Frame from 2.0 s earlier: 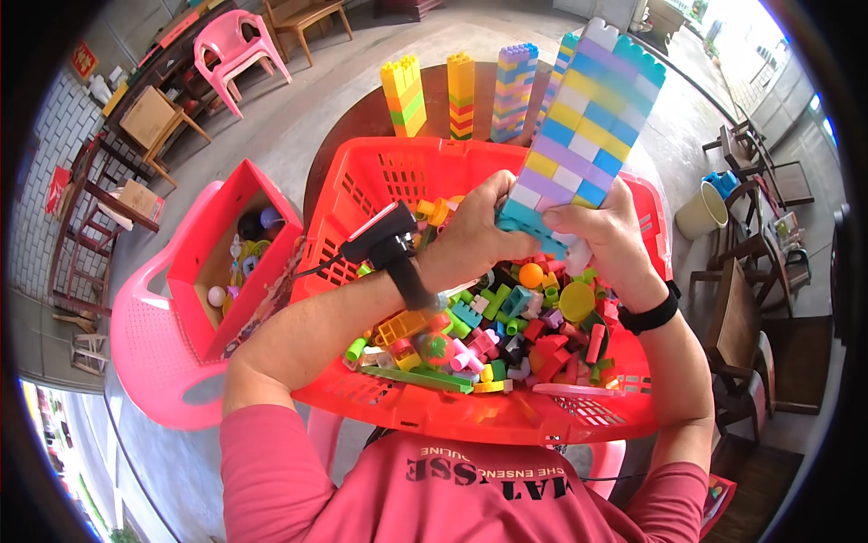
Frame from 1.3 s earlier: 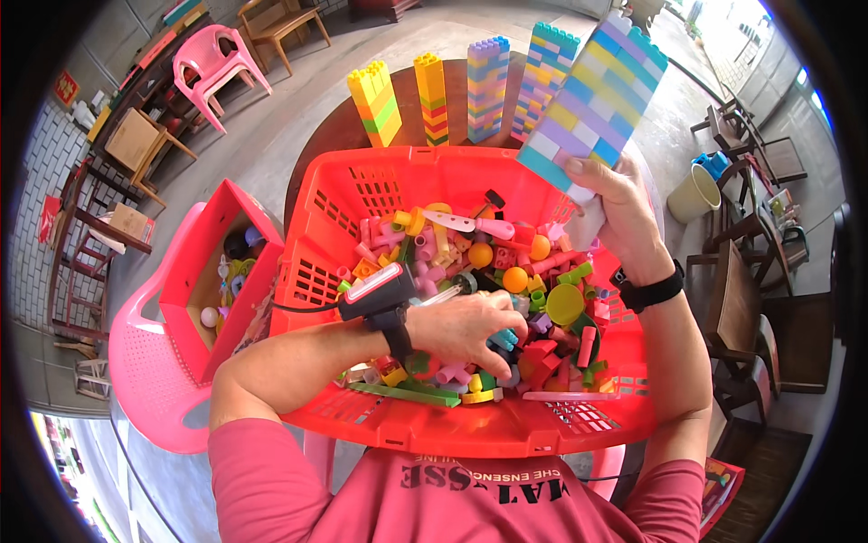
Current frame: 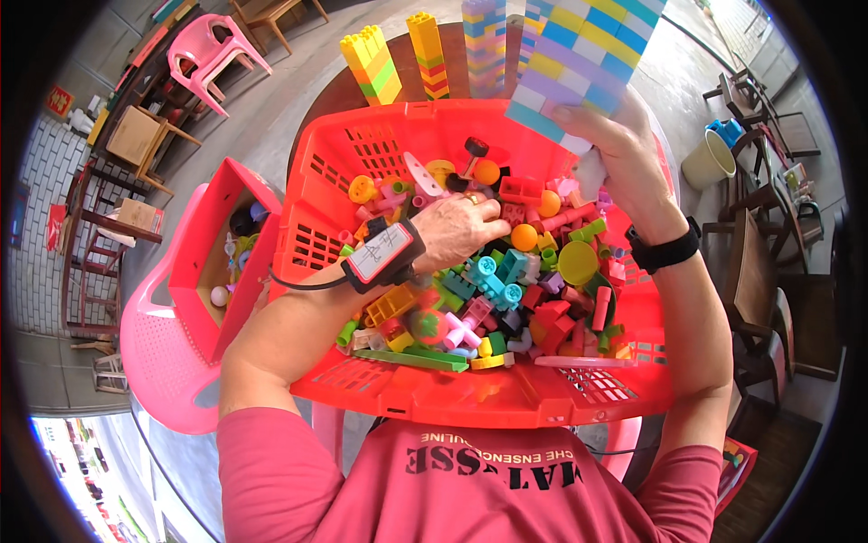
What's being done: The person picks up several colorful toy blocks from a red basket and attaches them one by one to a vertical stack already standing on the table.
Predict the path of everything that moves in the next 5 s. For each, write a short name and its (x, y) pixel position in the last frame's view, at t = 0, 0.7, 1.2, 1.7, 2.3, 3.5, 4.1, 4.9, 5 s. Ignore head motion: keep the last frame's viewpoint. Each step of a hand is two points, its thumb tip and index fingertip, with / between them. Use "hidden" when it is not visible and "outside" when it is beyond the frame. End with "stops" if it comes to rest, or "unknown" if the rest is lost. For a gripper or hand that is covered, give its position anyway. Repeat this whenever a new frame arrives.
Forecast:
pastel striped block stack: (586, 61) (582, 61) (579, 65) (567, 75) (557, 91) (570, 61) (599, 65) (604, 83) (605, 86)
teal rectangular brick: (511, 265) (511, 265) (511, 265) (503, 223) stops
flat pale pink piece: (590, 174) (589, 174) (587, 175) (583, 178) (575, 185) (580, 185) (555, 195) (540, 201) (539, 201)
pink and white toy knife: (425, 179) hidden hidden hidden (397, 220) (397, 220) hidden hidden hidden
left hand: (477, 232)/(493, 223) (398, 208)/(401, 201) (451, 258)/(474, 232) (462, 235)/(468, 233) (455, 307)/(471, 301) (502, 276)/(502, 254) (490, 159)/(478, 115) (502, 166)/(486, 136) (504, 167)/(486, 136)
right hand: (561, 107)/(557, 72) (562, 111)/(554, 77) (557, 114)/(550, 79) (557, 115)/(553, 91) (546, 120)/(544, 96) (566, 101)/(548, 82) (545, 149)/(540, 117) (542, 150)/(539, 122) (542, 153)/(539, 125)

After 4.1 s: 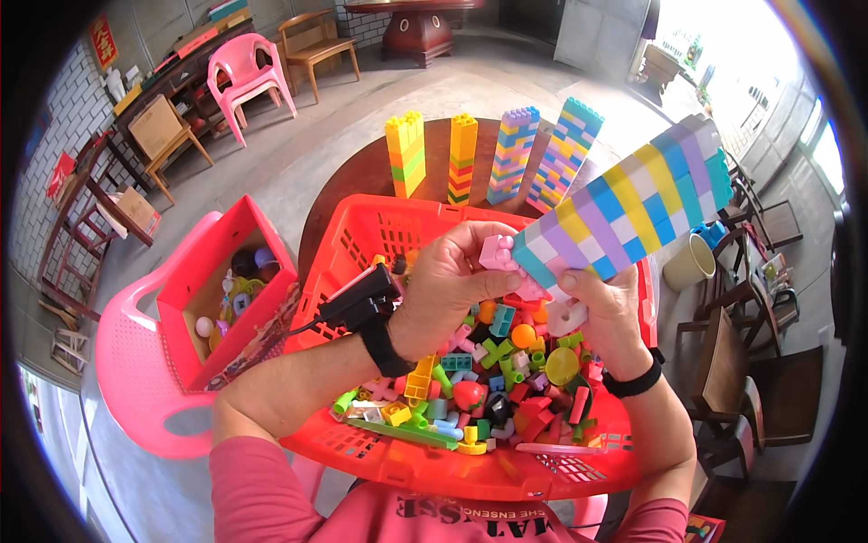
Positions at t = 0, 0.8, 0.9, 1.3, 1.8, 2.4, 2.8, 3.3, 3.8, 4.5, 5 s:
pastel striped block stack: (617, 210) (618, 226) (619, 229) (615, 234) (596, 216) (597, 235) (580, 269) (587, 260) (551, 218) (491, 225) (491, 236)
long pink brick: (510, 265) (511, 268) (509, 268) (508, 269) (496, 278) (483, 282) (469, 294) (486, 301) (503, 309) (512, 319) (518, 335)
flat pale pink piece: (566, 316) (558, 320) (559, 319) (555, 326) (562, 319) (545, 322) (527, 328) (504, 337) (482, 344) stops
left hand: (517, 278)/(511, 237) (524, 285)/(514, 255) (526, 286)/(514, 256) (528, 292)/(516, 263) (534, 297)/(523, 266) (462, 210)/(529, 235) (469, 224)/(528, 247) (488, 239)/(531, 250) (502, 229)/(531, 237) (490, 237)/(509, 226) (495, 248)/(514, 240)
right hand: (561, 276)/(560, 247) (558, 277)/(558, 250) (558, 278)/(558, 252) (553, 287)/(552, 255) (541, 289)/(539, 258) (529, 292)/(531, 262) (509, 313)/(512, 287) (515, 318)/(517, 286) (525, 291)/(522, 242) (493, 344)/(503, 242) (489, 350)/(505, 256)

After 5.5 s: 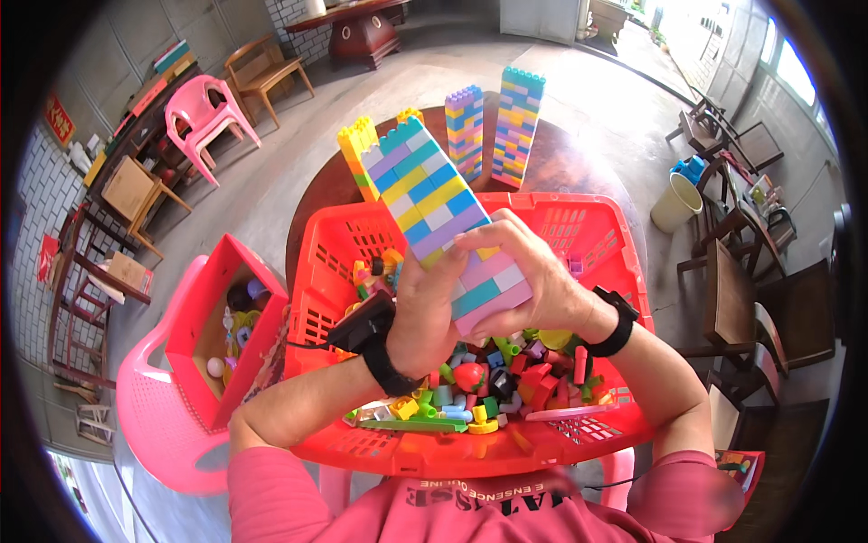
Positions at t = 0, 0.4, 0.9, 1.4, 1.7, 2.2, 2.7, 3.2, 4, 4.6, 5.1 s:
pastel striped block stack: (442, 221) (470, 203) (398, 112) (382, 155) (443, 156) (459, 164) stops
long pink brick: (494, 308) (473, 304) (434, 189) (386, 197) hidden hidden hidden hidden hidden hidden hidden
flat pale pink piece: (470, 325) (470, 325) (470, 325) (470, 325) (470, 325) (470, 325) (470, 325) (470, 325) (470, 325) (471, 327) (503, 280)
left hand: (457, 243)/(470, 226) (473, 236)/(463, 202) (377, 98)/(356, 79) (375, 140)/(363, 123) (431, 150)/(422, 131) (451, 155)/(441, 137) (443, 154)/(434, 127) (446, 186)/(441, 162) (410, 272)/(419, 261) (407, 267)/(421, 246) (408, 268)/(425, 245)
right hand: (475, 331)/(463, 240) (495, 263)/(512, 164) (511, 237)/(523, 163) (496, 271)/(479, 231) (489, 286)/(468, 260) (484, 300)/(467, 277) (489, 282)/(477, 266) (500, 263)/(489, 247) (523, 275)/(508, 270) (488, 325)/(466, 311) (520, 280)/(510, 270)

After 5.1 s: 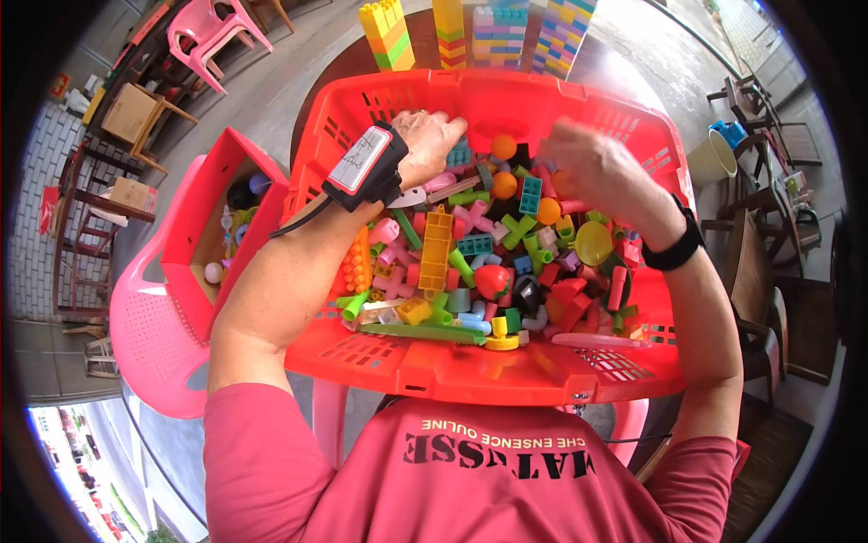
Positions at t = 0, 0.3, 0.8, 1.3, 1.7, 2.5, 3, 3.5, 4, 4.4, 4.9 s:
teal wheeled block base: (458, 152) (458, 152) (458, 152) (458, 152) (448, 153) (478, 131) (494, 112) (496, 129) (510, 123) (516, 128) (477, 108)
teal rectangular brick: (530, 195) (530, 195) (530, 195) hidden hidden (544, 125) (527, 113) (532, 128) (533, 130) (535, 142) (492, 104)
flat pale pink piece: (542, 176) (565, 149) stops
left hand: (431, 154)/(452, 130) (429, 154)/(447, 136) (433, 149)/(444, 137) (431, 157)/(442, 138) (427, 157)/(436, 132) (476, 146)/(481, 117) (533, 150)/(510, 109) (539, 182)/(521, 116) (559, 179)/(527, 107) (561, 178)/(534, 112) (511, 108)/(501, 92)
right hand: (562, 179)/(551, 166) (552, 235)/(548, 234) (572, 174)/(567, 160) (541, 194)/(514, 185) (549, 190)/(539, 184) (553, 136)/(535, 118) (537, 134)/(533, 101) (533, 156)/(530, 123) (529, 160)/(533, 133) (531, 167)/(537, 147) (562, 180)/(555, 163)

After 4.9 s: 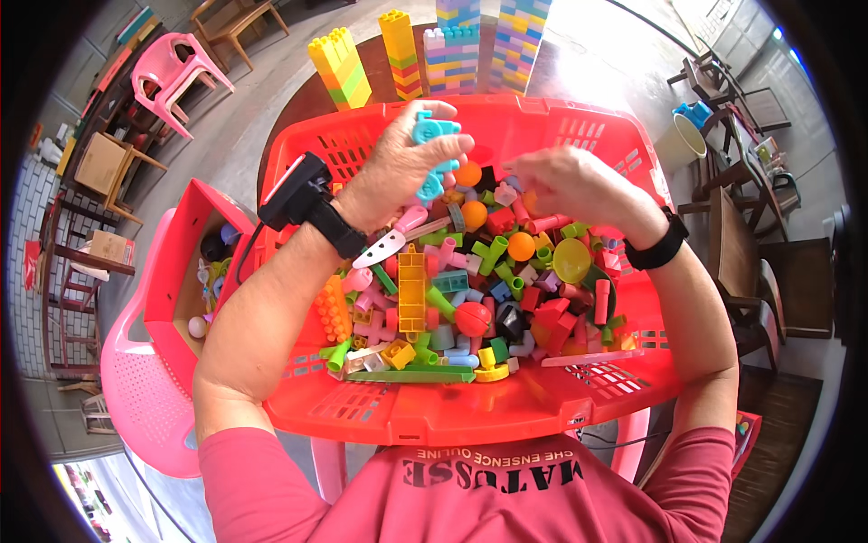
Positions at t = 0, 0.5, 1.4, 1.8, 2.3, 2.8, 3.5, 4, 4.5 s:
teal wheeled block base: (430, 153) (404, 144) (426, 152) (431, 155) (432, 166) (439, 173) (440, 157) (405, 144) (402, 132)
teal rectangular brick: (449, 136) (425, 131) (446, 142) (453, 143) (460, 162) (468, 171) (462, 156) (425, 140) (419, 122)
small yellow block: hidden hidden (514, 147) (475, 175) (472, 184) (471, 203) (464, 191) (428, 170) (427, 151)
left hand: (470, 136)/(459, 117) (413, 88)/(431, 112) (433, 101)/(455, 113) (433, 107)/(447, 108) (451, 125)/(449, 116) (475, 143)/(466, 127) (475, 144)/(467, 119) (433, 115)/(431, 109) (411, 89)/(423, 100)
right hand: (532, 199)/(522, 183) (545, 229)/(543, 226) (511, 166)/(503, 137) (479, 188)/(480, 158) (465, 201)/(477, 160) (459, 221)/(472, 152) (473, 211)/(475, 149) (527, 274)/(527, 272) (521, 268)/(507, 260)

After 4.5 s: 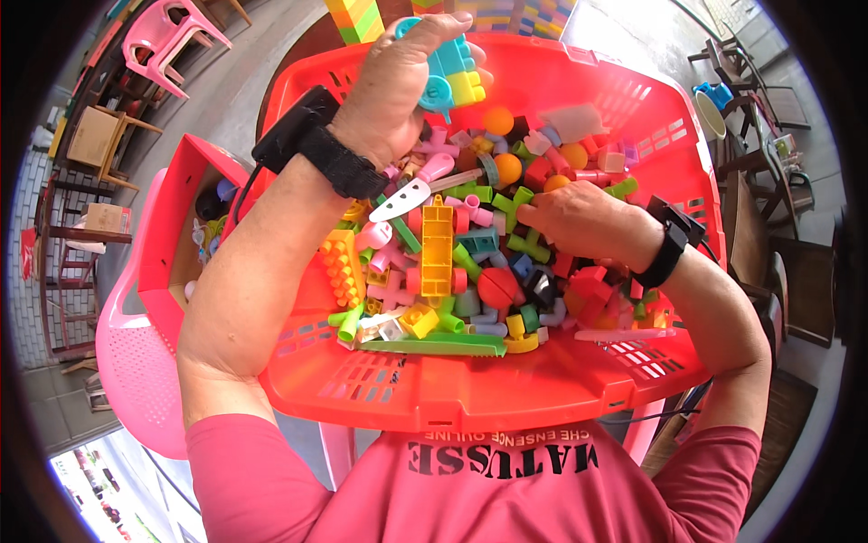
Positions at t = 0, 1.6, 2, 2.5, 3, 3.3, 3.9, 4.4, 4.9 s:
teal wheeled block base: (435, 65) (500, 111) (514, 122) (480, 102) (442, 83) (439, 89) (479, 113) (482, 116) (496, 123)
teal rectangular brick: (457, 56) (528, 93) (532, 105) (504, 112) (467, 80) (463, 75) (501, 118) (509, 124) (520, 142)
small yellow block: (465, 88) (537, 165) (542, 176) (501, 141) (469, 112) (468, 114) (510, 149) (515, 155) (526, 175)
small white block: hidden (552, 96) (555, 108) (528, 80) (485, 56) (480, 54) (527, 84) (531, 88) (549, 107)
small blue block: hidden hidden hidden hidden hidden (513, 213) (532, 119) (531, 126) (542, 142)
left hand: (451, 16)/(461, 32) (564, 116)/(521, 67) (582, 145)/(533, 65) (536, 75)/(513, 60) (472, 32)/(474, 40) (433, 8)/(477, 41) (515, 61)/(506, 66) (523, 72)/(508, 68) (544, 89)/(526, 76)
right hand: (553, 230)/(539, 220) (554, 118)/(552, 113) (548, 135)/(557, 120) (531, 139)/(541, 140) (519, 270)/(518, 265) (519, 226)/(518, 205) (538, 135)/(538, 101) (536, 134)/(542, 88) (541, 147)/(543, 82)

